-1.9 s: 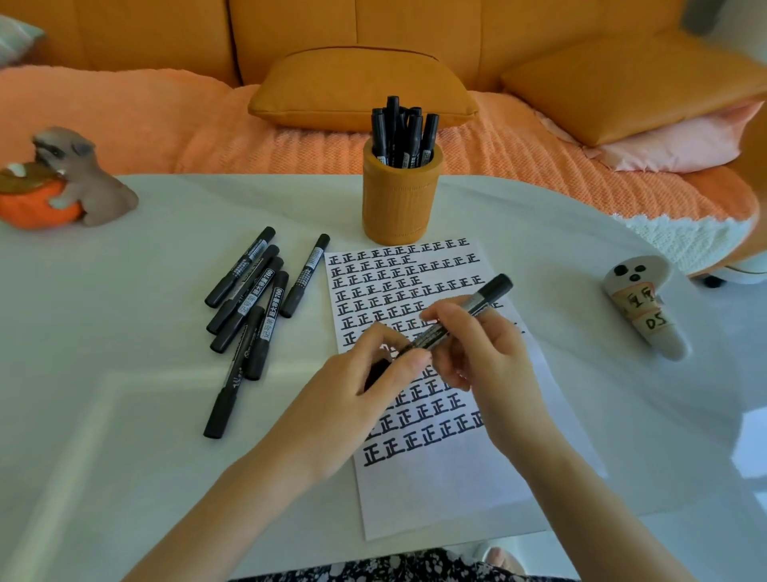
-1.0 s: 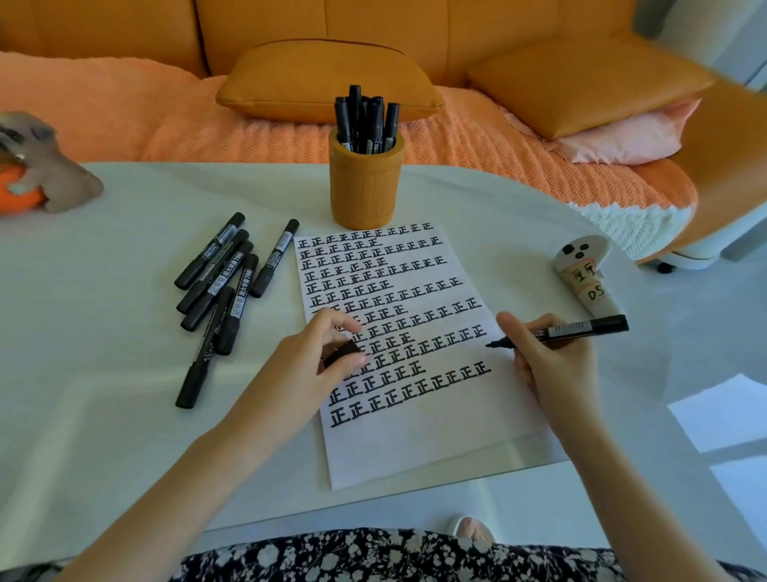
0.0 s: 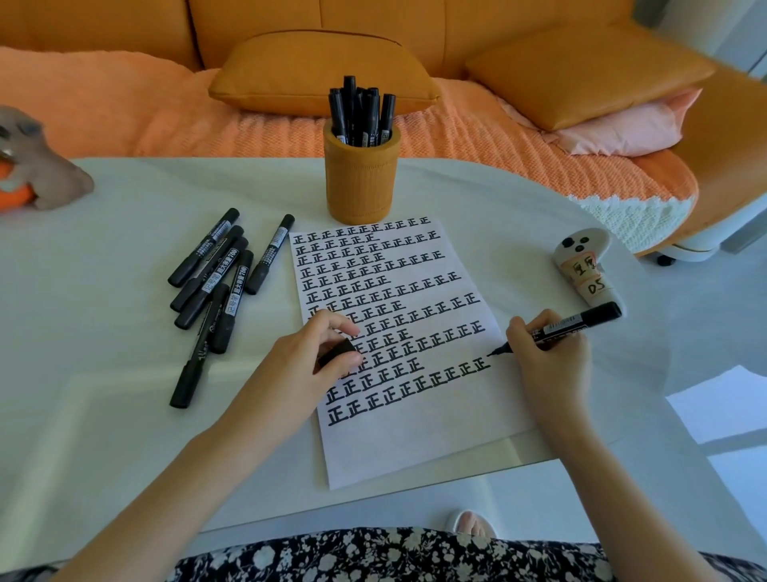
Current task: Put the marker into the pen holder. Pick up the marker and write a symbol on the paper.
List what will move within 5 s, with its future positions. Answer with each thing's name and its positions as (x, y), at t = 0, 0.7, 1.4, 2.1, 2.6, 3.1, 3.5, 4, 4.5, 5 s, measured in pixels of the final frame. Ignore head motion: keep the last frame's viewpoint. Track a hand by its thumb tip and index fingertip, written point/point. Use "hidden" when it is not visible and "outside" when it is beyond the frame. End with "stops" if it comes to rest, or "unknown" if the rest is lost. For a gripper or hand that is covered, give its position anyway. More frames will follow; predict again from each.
black marker: (557, 330) (559, 332) (561, 330) (557, 332) (556, 332) (564, 332) (576, 332) (512, 299) (425, 311) (406, 305)
left hand: (363, 352)/(362, 332) (363, 352)/(363, 335) (363, 353)/(363, 335) (363, 352)/(363, 336) (363, 352)/(362, 334) (364, 351)/(363, 334) (365, 352)/(363, 335) (389, 352)/(369, 330) (394, 352)/(379, 330) (387, 344)/(376, 337)
right hand: (514, 322)/(526, 346) (517, 331)/(529, 349) (521, 330)/(536, 351) (512, 335)/(529, 354) (512, 336)/(529, 355) (521, 336)/(539, 354) (530, 329)/(539, 348) (482, 272)/(474, 299) (401, 285)/(411, 309) (386, 302)/(411, 322)

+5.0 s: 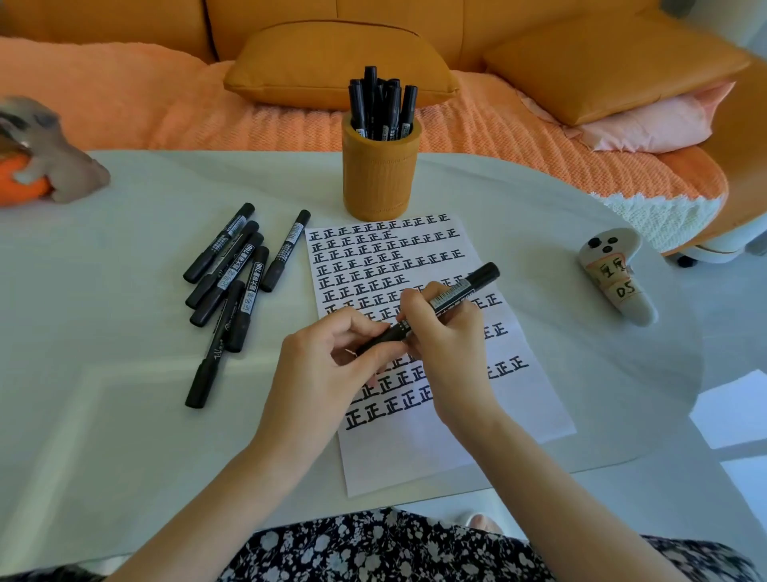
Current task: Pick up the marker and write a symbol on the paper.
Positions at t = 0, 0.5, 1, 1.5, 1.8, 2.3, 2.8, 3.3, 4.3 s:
black marker: (431, 308) (400, 289) (375, 289) (400, 103) (403, 66) (387, 104) (382, 110) stops
black marker: (248, 299) (248, 299) (248, 299) (248, 299) (248, 299) (248, 299) (248, 299) (249, 292) (302, 314)
left hand: (410, 349)/(397, 340) (379, 305)/(374, 299) (358, 280)/(351, 300) (304, 282)/(312, 286) (296, 284)/(306, 285) (281, 286)/(292, 284) (233, 287)/(240, 287) (263, 307)/(242, 292) (297, 342)/(292, 329)
right hand: (406, 303)/(434, 325) (412, 250)/(394, 333) (356, 295)/(361, 279) (394, 96)/(397, 99) (402, 52)/(405, 62) (371, 99)/(380, 56) (386, 169)/(385, 163) (391, 305)/(373, 298) (349, 298)/(340, 310)

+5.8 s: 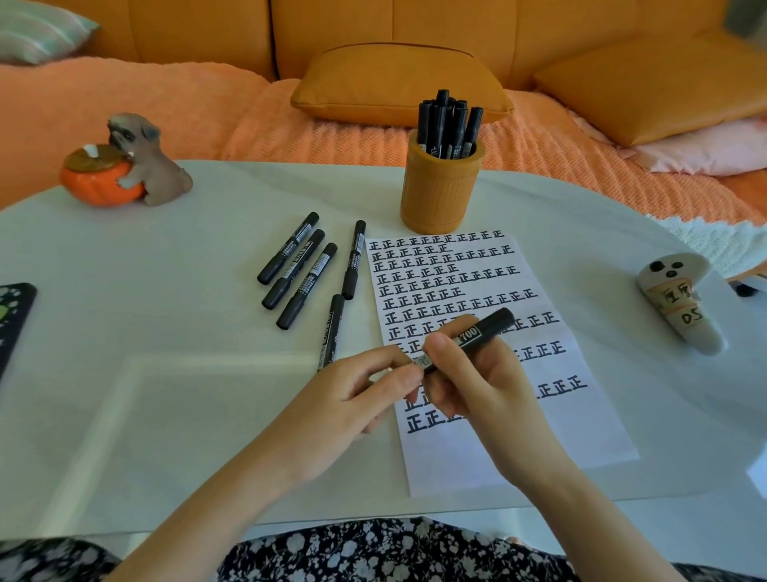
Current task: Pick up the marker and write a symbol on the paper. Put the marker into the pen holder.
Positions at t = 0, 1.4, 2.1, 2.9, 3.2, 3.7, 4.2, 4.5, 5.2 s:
black marker: (446, 348) (486, 421) (487, 425) (487, 429) (489, 426) (492, 427) (485, 429) (486, 430) (494, 428)
left hand: (423, 370)/(420, 400) (412, 409)/(409, 390) stops
right hand: (429, 334)/(430, 367) (443, 385)/(463, 422) (450, 389)/(472, 427) (444, 398)/(468, 435) (446, 393)/(466, 429) (450, 396)/(469, 429) (440, 395)/(465, 434) (442, 399)/(466, 437) (450, 404)/(469, 432)

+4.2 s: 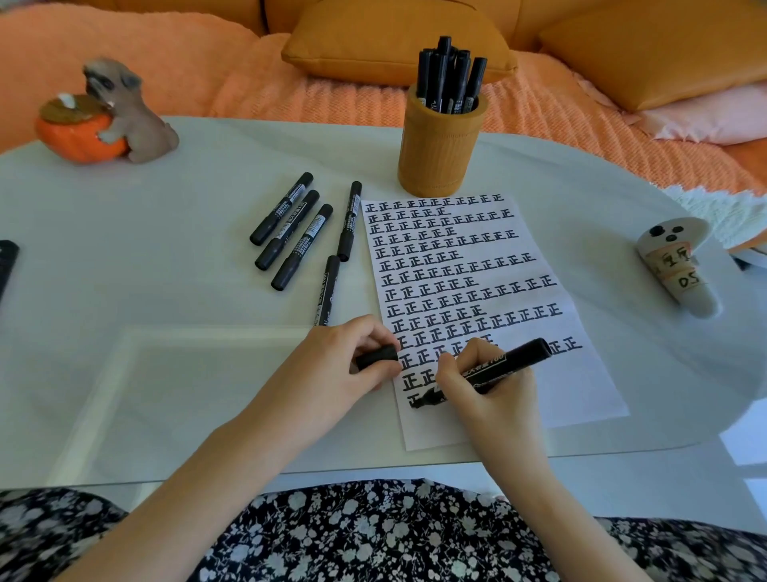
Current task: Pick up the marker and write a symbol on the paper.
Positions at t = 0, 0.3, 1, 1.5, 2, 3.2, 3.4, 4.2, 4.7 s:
black marker: (483, 374) (485, 374) (492, 374) (501, 366) (502, 316) (442, 285) (419, 275) (502, 65) (483, 56)
left hand: (409, 366)/(408, 351) (409, 366)/(408, 351) (409, 367)/(407, 351) (408, 365)/(406, 349) (420, 350)/(407, 327) (416, 309)/(408, 308) (398, 293)/(394, 295) (342, 284)/(325, 286) (343, 297)/(318, 284)
right hand: (436, 353)/(461, 391) (439, 356)/(461, 392) (447, 361)/(464, 389) (452, 345)/(474, 381) (466, 286)/(463, 316) (437, 264)/(425, 338) (427, 280)/(440, 278) (498, 59)/(503, 63) (483, 57)/outside

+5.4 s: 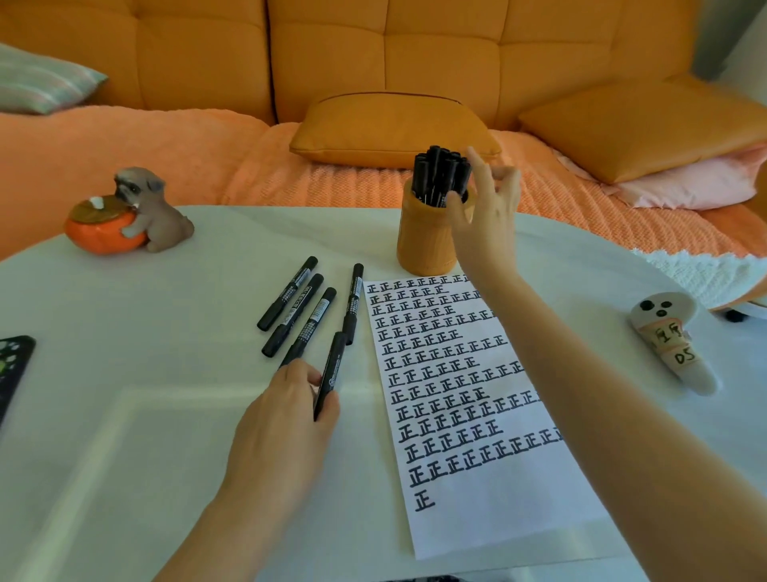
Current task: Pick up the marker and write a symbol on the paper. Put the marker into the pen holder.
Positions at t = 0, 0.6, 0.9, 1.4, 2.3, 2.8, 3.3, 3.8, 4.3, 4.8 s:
black marker: (326, 386) (410, 394) (429, 415) (439, 425) (524, 460) (515, 469) (508, 470) (517, 469) stops
left hand: (332, 377)/(322, 372) (401, 415)/(400, 413) (412, 420)/(413, 439) (431, 426)/(431, 447) (416, 449)/(413, 416) (421, 459)/(417, 433) stops
right hand: (454, 193)/(464, 156) (418, 369)/(417, 387) (428, 392)/(424, 405) (441, 393)/(437, 423) (465, 427)/(477, 463) (461, 434)/(471, 480) (450, 436)/(460, 477) (466, 433)/(477, 479) (456, 446)/(475, 484) (463, 442)/(476, 480)

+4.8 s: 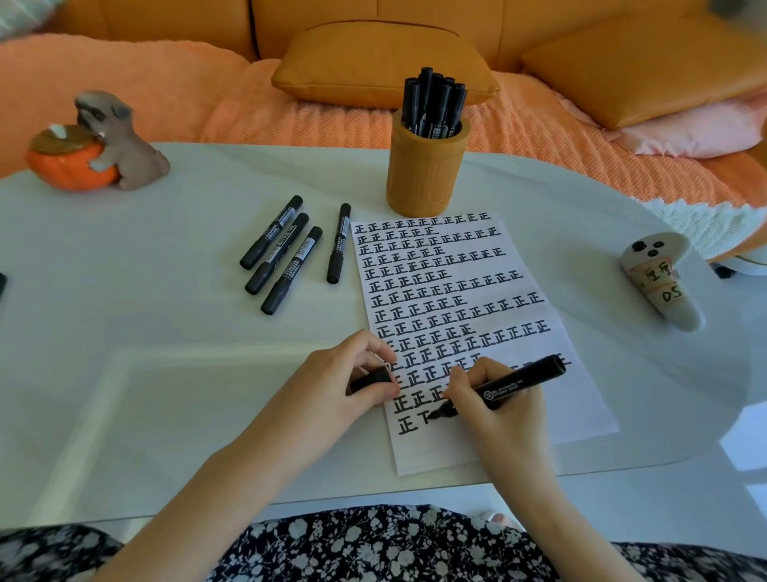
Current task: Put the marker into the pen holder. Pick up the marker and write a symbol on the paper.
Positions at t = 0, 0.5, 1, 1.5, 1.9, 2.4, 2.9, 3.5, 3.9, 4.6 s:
black marker: (497, 390) (492, 391) (494, 392) (491, 394) (502, 390) (516, 344) (456, 343) (450, 331) (423, 311) (472, 120)
left hand: (407, 386)/(403, 365) (406, 386)/(403, 364) (407, 385)/(403, 363) (407, 386)/(404, 363) (407, 386)/(403, 364) (417, 382)/(399, 356) (427, 381)/(409, 360) (429, 367)/(414, 363) (407, 328)/(398, 333) (350, 275)/(352, 282)
right hand: (447, 369)/(459, 406) (435, 365)/(451, 400) (439, 378)/(454, 411) (439, 378)/(454, 410) (455, 381)/(469, 411) (477, 315)/(464, 348) (423, 316)/(452, 358) (420, 318)/(439, 351) (448, 290)/(443, 344) (465, 116)/(477, 126)

